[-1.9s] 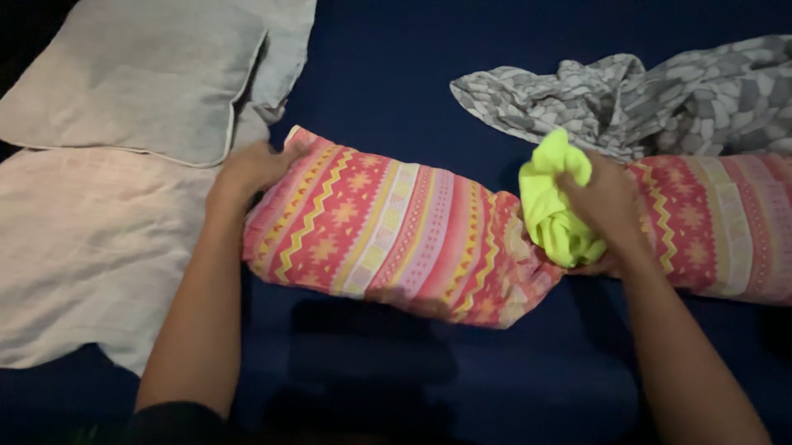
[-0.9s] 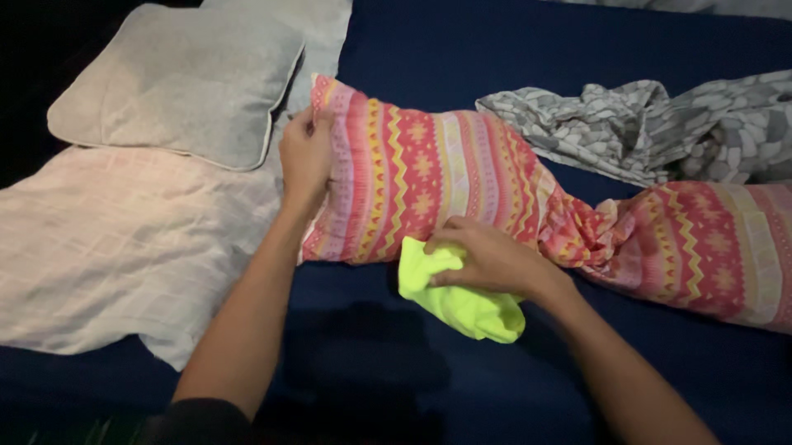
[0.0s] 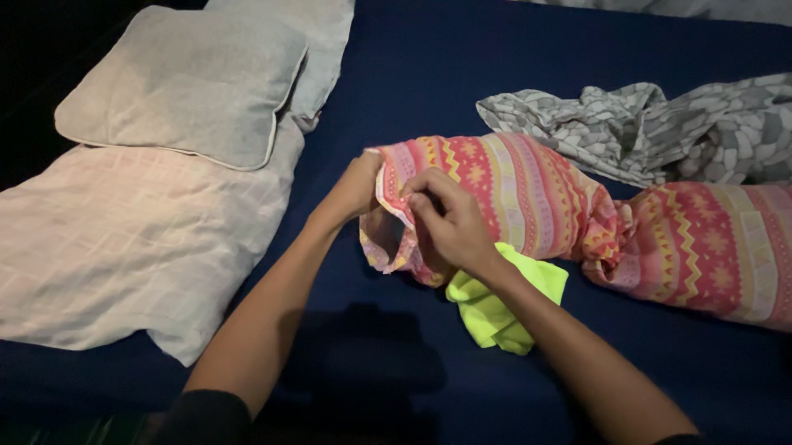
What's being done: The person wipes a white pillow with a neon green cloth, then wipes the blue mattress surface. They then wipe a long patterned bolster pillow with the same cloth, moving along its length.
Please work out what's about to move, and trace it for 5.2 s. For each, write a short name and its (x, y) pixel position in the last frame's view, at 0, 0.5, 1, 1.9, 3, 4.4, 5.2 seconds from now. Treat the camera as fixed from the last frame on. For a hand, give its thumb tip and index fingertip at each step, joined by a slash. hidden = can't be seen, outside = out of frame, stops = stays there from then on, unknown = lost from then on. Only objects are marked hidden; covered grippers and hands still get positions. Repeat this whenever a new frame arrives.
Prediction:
pink patterned bolster pillow: (582, 225) (597, 233) (597, 236) (598, 232) (599, 233) (609, 232) (609, 232)
left hand: (394, 165)/(400, 168) (397, 180)/(403, 174) (417, 217)/(415, 198) (431, 228)/(414, 201) (439, 177)/(408, 160) (473, 228)/(468, 223) (389, 183)/(372, 162)
right hand: (412, 199)/(408, 197) (442, 201)/(441, 187) (434, 235)/(435, 189) (462, 189)/(468, 171) (472, 182)/(476, 172) (422, 135)/(421, 141) (469, 180)/(472, 164)

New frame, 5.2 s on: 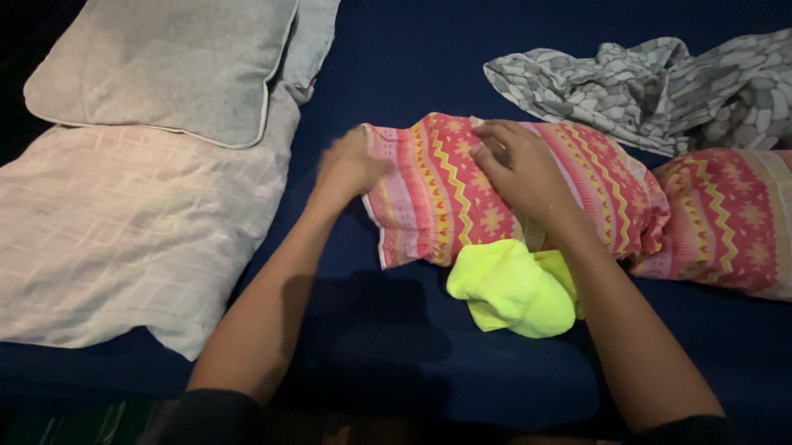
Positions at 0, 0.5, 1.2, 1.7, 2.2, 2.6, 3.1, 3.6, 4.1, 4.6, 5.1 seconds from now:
pink patterned bolster pillow: (625, 204) (631, 203) (622, 195) (628, 197) (628, 191) (630, 193) (628, 198) (639, 193) (625, 202) (647, 213) (639, 218)
left hand: (387, 157)/(369, 135) (397, 150)/(401, 133) (439, 171)/(427, 133) (391, 139)/(393, 142) (394, 141)/(403, 137) (425, 162)/(421, 150) (424, 166)/(429, 142) (442, 196)/(452, 163) (390, 173)/(403, 147) (422, 151)/(452, 170) (441, 187)/(462, 168)
right hand: (475, 151)/(478, 133) (424, 254)/(420, 222) (471, 140)/(468, 121) (481, 169)/(490, 116) (477, 167)/(488, 117) (477, 170)/(490, 118) (471, 188)/(490, 124) (446, 214)/(464, 127) (499, 152)/(512, 130) (439, 176)/(451, 157) (495, 157)/(496, 144)

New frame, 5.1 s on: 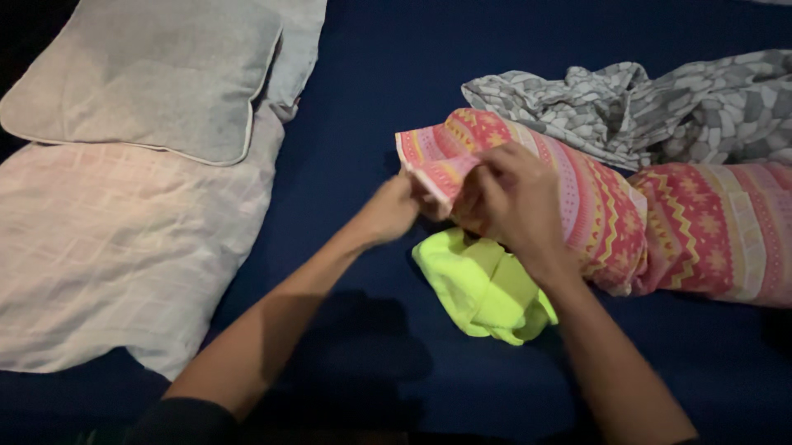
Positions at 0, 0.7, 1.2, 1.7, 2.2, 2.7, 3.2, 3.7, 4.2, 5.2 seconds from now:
neon green cloth: (485, 287) (485, 287) (478, 281) (445, 202) (615, 220) (578, 187) (561, 179) (493, 199) (617, 196) (529, 153)
pink patterned bolster pillow: (615, 229) (608, 221) (595, 229) (610, 231) (643, 232) (645, 227) (605, 226) (606, 234) (617, 232) (606, 239)
left hand: (428, 201)/(448, 183) (427, 208)/(433, 190) (342, 158)/(343, 129) (418, 210)/(422, 189) (426, 197)/(423, 149) (434, 225)/(438, 144) (405, 211)/(432, 147) (404, 169)/(415, 148) (426, 238)/(449, 161) (442, 244)/(434, 165)
right hand: (478, 171)/(478, 160) (432, 179)/(433, 167) (469, 323)/(446, 265) (446, 209)/(422, 160) (616, 182)/(627, 142) (547, 174)/(561, 140) (526, 167)/(541, 129) (462, 225)/(461, 177) (603, 171)/(631, 149) (511, 171)/(527, 135)

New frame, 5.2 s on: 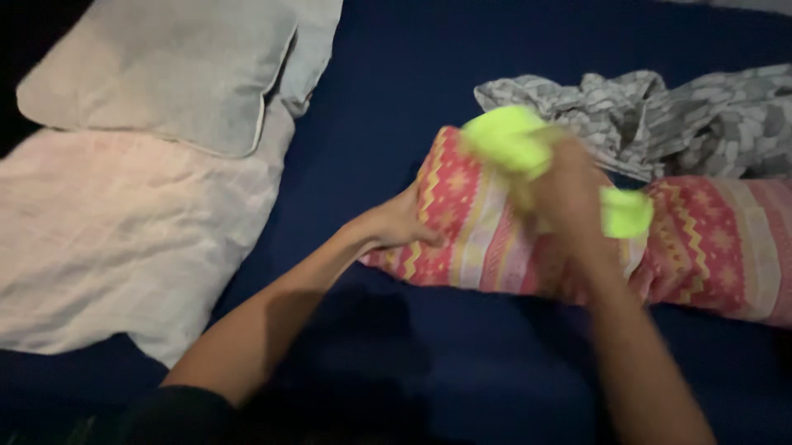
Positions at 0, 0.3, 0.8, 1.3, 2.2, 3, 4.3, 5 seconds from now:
neon green cloth: (532, 158) (478, 149) (646, 122) (590, 142) (539, 149) (475, 141) (384, 164) (468, 133)
pink patterned bolster pillow: (613, 247) (609, 235) (646, 234) (668, 231) (551, 201) (564, 216) (550, 209) (565, 217)
left hand: (443, 247)/(438, 167) (439, 249)/(432, 166) (447, 235)/(464, 149) (449, 233)/(463, 173) (305, 176)/(315, 165) (344, 189)/(365, 142) (344, 189)/(343, 181) (361, 171)/(373, 168)
right hand: (516, 175)/(533, 139) (495, 182)/(502, 130) (641, 138)/(677, 105) (588, 148)/(611, 118) (542, 140)/(561, 117) (476, 155)/(481, 126) (410, 207)/(408, 150) (461, 165)/(457, 128)

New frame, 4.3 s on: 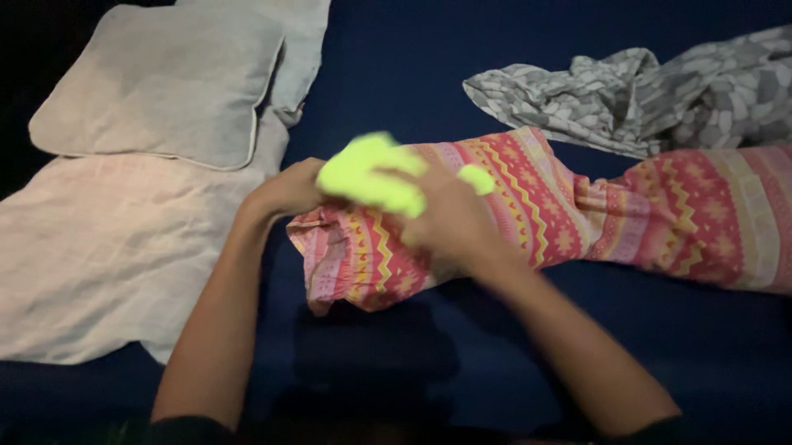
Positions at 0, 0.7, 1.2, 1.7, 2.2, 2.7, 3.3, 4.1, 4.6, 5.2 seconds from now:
neon green cloth: (384, 176) (468, 140) (535, 152) (504, 157) (512, 155) (519, 172) (519, 169) (521, 168) (516, 171) (441, 157)
pink patterned bolster pillow: (557, 210) (569, 219) (573, 217) (583, 222) (569, 221) (570, 226) (571, 225) (567, 219) (565, 222) (593, 200)
left hand: (348, 201)/(347, 192) (362, 183)/(374, 179) (340, 139)/(321, 150) (371, 155)/(377, 178) (346, 157)/(318, 184) (373, 224)/(358, 238) (356, 219)/(345, 214) (337, 243)/(347, 224) (292, 159)/(305, 133) (470, 189)/(461, 128)
right hand: (412, 217)/(407, 161) (462, 171)/(456, 135) (539, 149)/(551, 123) (500, 163)/(505, 136) (516, 152)/(526, 126) (514, 168)/(529, 141) (517, 165)/(529, 143) (518, 166)/(535, 148) (516, 169)/(532, 149) (466, 150)/(455, 133)

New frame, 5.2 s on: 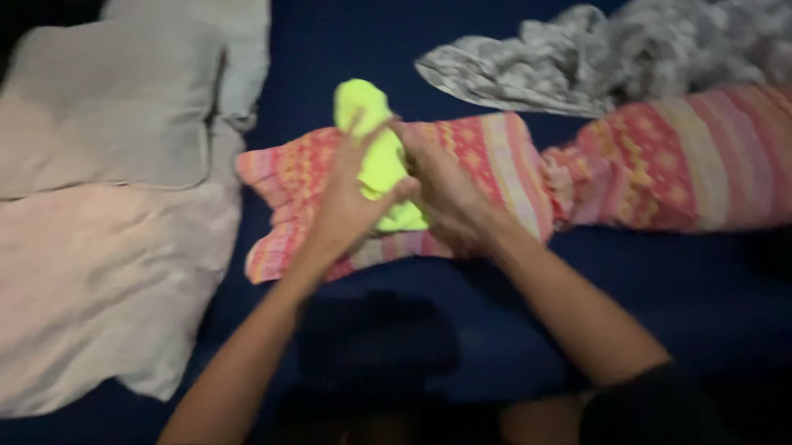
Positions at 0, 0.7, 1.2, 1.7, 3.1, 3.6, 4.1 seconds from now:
neon green cloth: (380, 155) (436, 179) (266, 185) (347, 132) (474, 130) (683, 164) (756, 137)
pink patterned bolster pillow: (530, 179) (517, 197) (513, 192) (533, 192) (546, 198) (542, 192) (556, 167)
left hand: (411, 183)/(392, 124) (456, 198)/(462, 153) (270, 167)/(253, 131) (361, 115)/(343, 97) (419, 181)/(396, 136) (397, 169)/(392, 134) (380, 170)/(398, 140)
right hand: (403, 145)/(394, 128) (477, 168)/(476, 143) (470, 142)/(466, 130) (462, 131)/(483, 88) (467, 145)/(486, 115) (684, 160)/(715, 130) (749, 144)/(779, 121)

